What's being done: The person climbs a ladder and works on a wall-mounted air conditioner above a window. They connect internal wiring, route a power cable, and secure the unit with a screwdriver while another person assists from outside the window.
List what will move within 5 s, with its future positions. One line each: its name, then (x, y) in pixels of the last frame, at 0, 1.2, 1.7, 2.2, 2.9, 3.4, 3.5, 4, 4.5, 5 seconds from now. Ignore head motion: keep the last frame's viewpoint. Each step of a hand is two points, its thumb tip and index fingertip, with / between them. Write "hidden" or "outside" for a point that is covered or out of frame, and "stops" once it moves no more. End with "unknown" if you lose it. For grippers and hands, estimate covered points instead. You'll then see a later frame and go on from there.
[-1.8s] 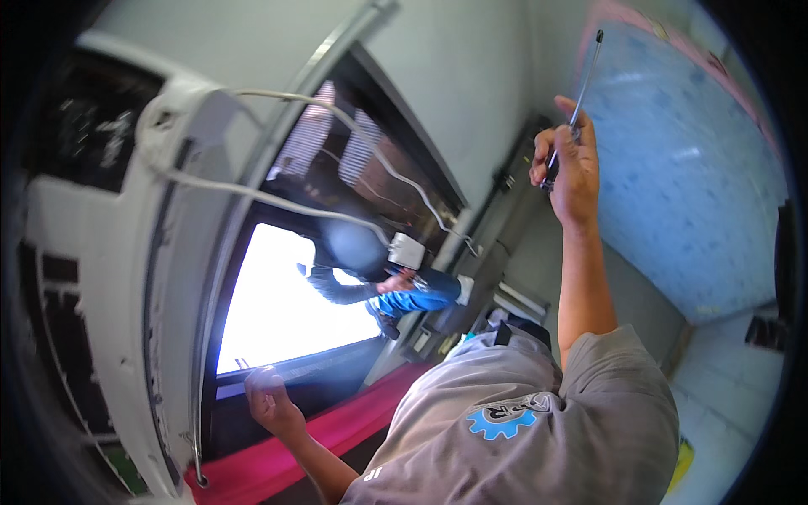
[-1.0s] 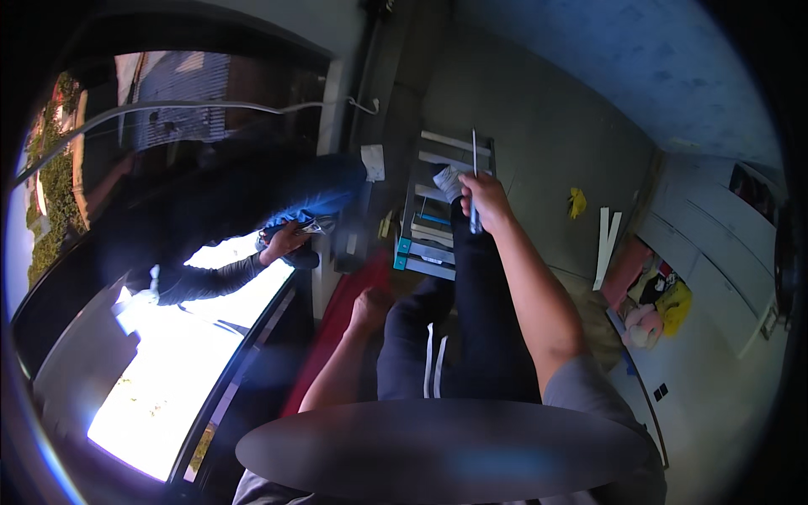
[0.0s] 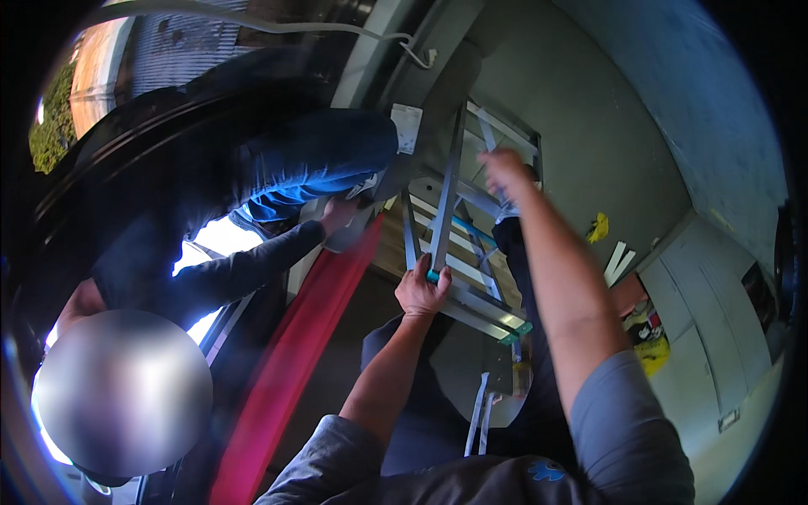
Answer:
screwdriver with dark handle: (495, 162) hidden hidden hidden (638, 271) hidden hidden outside hidden hidden
left hand: (449, 269)/(427, 255) (408, 162)/(406, 164) (408, 142)/(403, 138) (413, 140)/(405, 140) (354, 251)/(354, 252) (295, 323)/(304, 326) (286, 339)/(296, 341) unknown
right hand: (479, 155)/(480, 161) (513, 225)/(508, 228) (500, 189)/(495, 191) (500, 189)/(495, 190) (638, 261)/(635, 265) unknown

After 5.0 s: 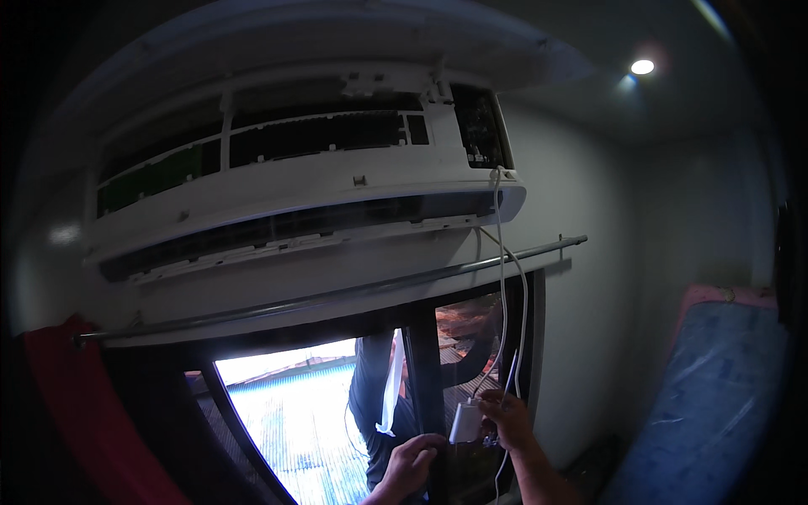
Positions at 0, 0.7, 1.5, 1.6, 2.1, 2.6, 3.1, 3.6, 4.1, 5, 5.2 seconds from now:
screwdriver with dark handle: (505, 396) (526, 318) (482, 138) (467, 136) (425, 96) (425, 91) (440, 123) (434, 132) (436, 121) stops
white rectangular display module: (466, 424) (338, 173) (471, 100) (457, 88) (420, 63) (408, 44) (406, 33) (407, 30) stops
white display module cable: (504, 288) (483, 306) (429, 249) (414, 219) (388, 165) (410, 149) (410, 129) stops
left hand: (436, 452)/(438, 442) (305, 151)/(300, 167) (454, 89)/(453, 83) (417, 103)/(418, 99) (415, 68)/(403, 81) (414, 30)/(407, 45) (411, 37)/(381, 56) (384, 72)/(396, 65) (417, 57)/(414, 66) (413, 54)/(409, 49) (409, 47)/(409, 45)
right hand: (480, 404)/(478, 396) (522, 336)/(529, 325) (474, 96)/(469, 86) (473, 91)/(466, 85) (448, 47)/(435, 48) (451, 55)/(438, 56) (421, 119)/(437, 96) (414, 118)/(429, 94) (429, 124)/(428, 112) stops

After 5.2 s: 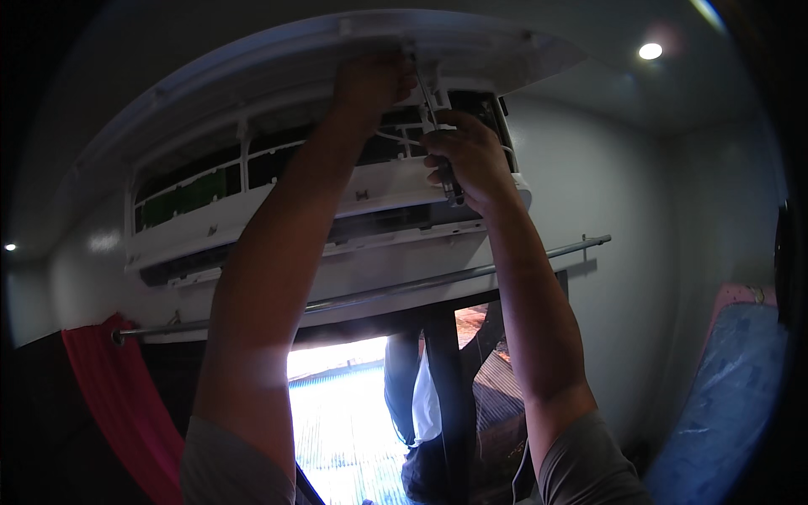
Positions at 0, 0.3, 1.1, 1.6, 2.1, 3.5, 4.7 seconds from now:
screwdriver with dark handle: (436, 129) (438, 129) (429, 124) (429, 126) (423, 129) (425, 142) (425, 143)
left hand: (403, 61)/(405, 59) (411, 66)/(405, 62) (400, 49)/(404, 41) (397, 52)/(400, 45) (399, 54)/(400, 48) (415, 76)/(415, 81) (425, 76)/(421, 85)
right hand: (428, 140)/(430, 122) (432, 140)/(434, 120) (425, 145)/(432, 115) (425, 145)/(431, 117) (411, 142)/(424, 117) (444, 129)/(422, 143) (449, 164)/(428, 168)

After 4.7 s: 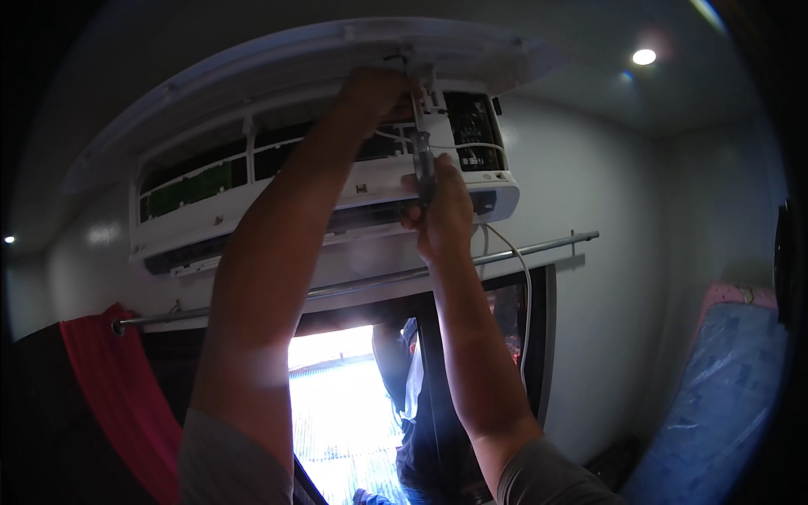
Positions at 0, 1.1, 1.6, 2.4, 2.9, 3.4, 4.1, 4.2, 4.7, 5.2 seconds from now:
screwdriver with dark handle: (420, 141) (428, 132) (424, 151) (542, 484) (539, 459) (536, 432) (560, 213) hidden hidden hidden
white display module cable: (404, 140) (404, 140) (404, 140) (404, 140) (404, 140) (404, 140) (404, 140) (427, 129) (413, 102) (413, 97)
left hand: (423, 78)/(419, 87) (343, 143)/(336, 128) (312, 175)/(299, 157) (390, 355)/(389, 344) (355, 162)/(348, 151) (348, 167)/(337, 142) (373, 156)/(359, 140) (401, 134)/(390, 130) (393, 100)/(391, 98) (388, 90)/(388, 84)
right hand: (443, 161)/(423, 164) (430, 141)/(429, 143) (428, 136)/(420, 131) (534, 490)/(536, 478) (568, 493)/(549, 497) (530, 431)/(527, 415) (540, 191)/(535, 182) (497, 151)/(490, 135) (445, 116)/(430, 101) (440, 101)/(425, 90)

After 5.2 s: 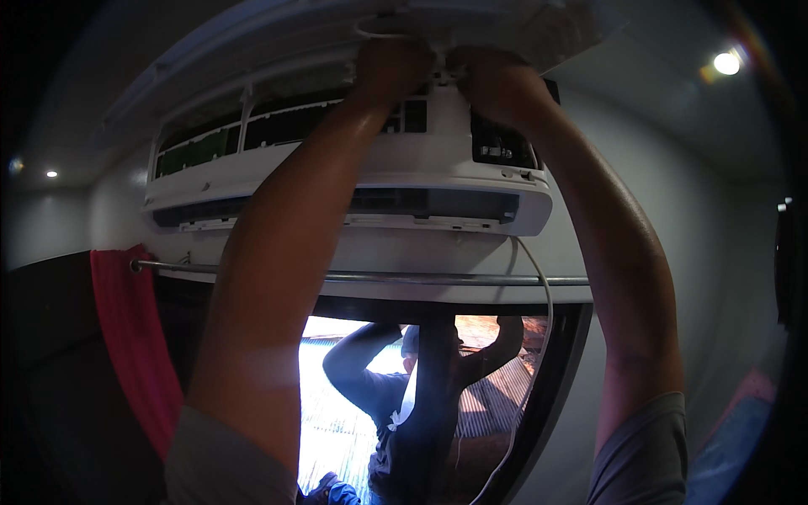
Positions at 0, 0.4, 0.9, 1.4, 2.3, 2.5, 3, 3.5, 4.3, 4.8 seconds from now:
white display module cable: (442, 71) (442, 69) (434, 53) (439, 63) (438, 65) (441, 64) (443, 64) (439, 66) (460, 76) (467, 89)
left hand: (413, 62)/(415, 55) (424, 58)/(413, 52) (427, 59)/(419, 54) (429, 70)/(428, 72) (417, 55)/(411, 54) (421, 60)/(415, 60) (423, 52)/(417, 52) (438, 56)/(433, 61) (443, 60)/(429, 63) (437, 67)/(428, 68)
right hand: (467, 75)/(452, 62) (454, 70)/(451, 67) (456, 76)/(445, 69) (463, 92)/(443, 80) (462, 92)/(445, 78) (473, 73)/(460, 64) (458, 67)/(453, 60) (471, 102)/(450, 81) (450, 49)/(453, 46) (443, 59)/(451, 50)

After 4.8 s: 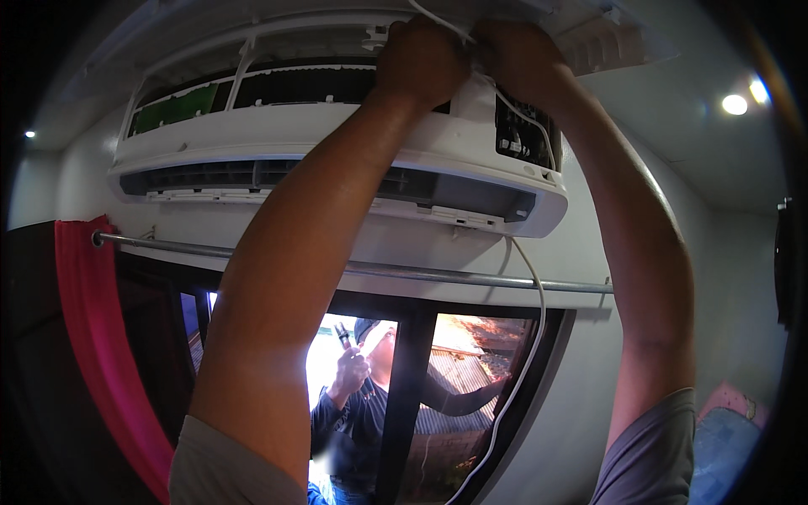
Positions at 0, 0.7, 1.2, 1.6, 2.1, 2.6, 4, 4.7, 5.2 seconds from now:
white display module cable: (487, 80) (487, 80) (494, 78) (499, 83) (493, 89) (503, 86) (478, 74) (487, 74) (478, 69)
left hand: (461, 52)/(448, 52) (459, 73)/(458, 56) (482, 115)/(461, 58) (487, 119)/(460, 57) (482, 114)/(462, 60) (478, 109)/(464, 62) (456, 68)/(457, 43) (446, 58)/(457, 54) (443, 96)/(456, 70)
right hand: (471, 45)/(478, 38) (474, 40)/(476, 32) (482, 53)/(479, 41) (476, 46)/(480, 38) (474, 44)/(477, 39) (479, 50)/(487, 47) (498, 100)/(491, 76) (521, 82)/(500, 67) (487, 76)/(486, 68)

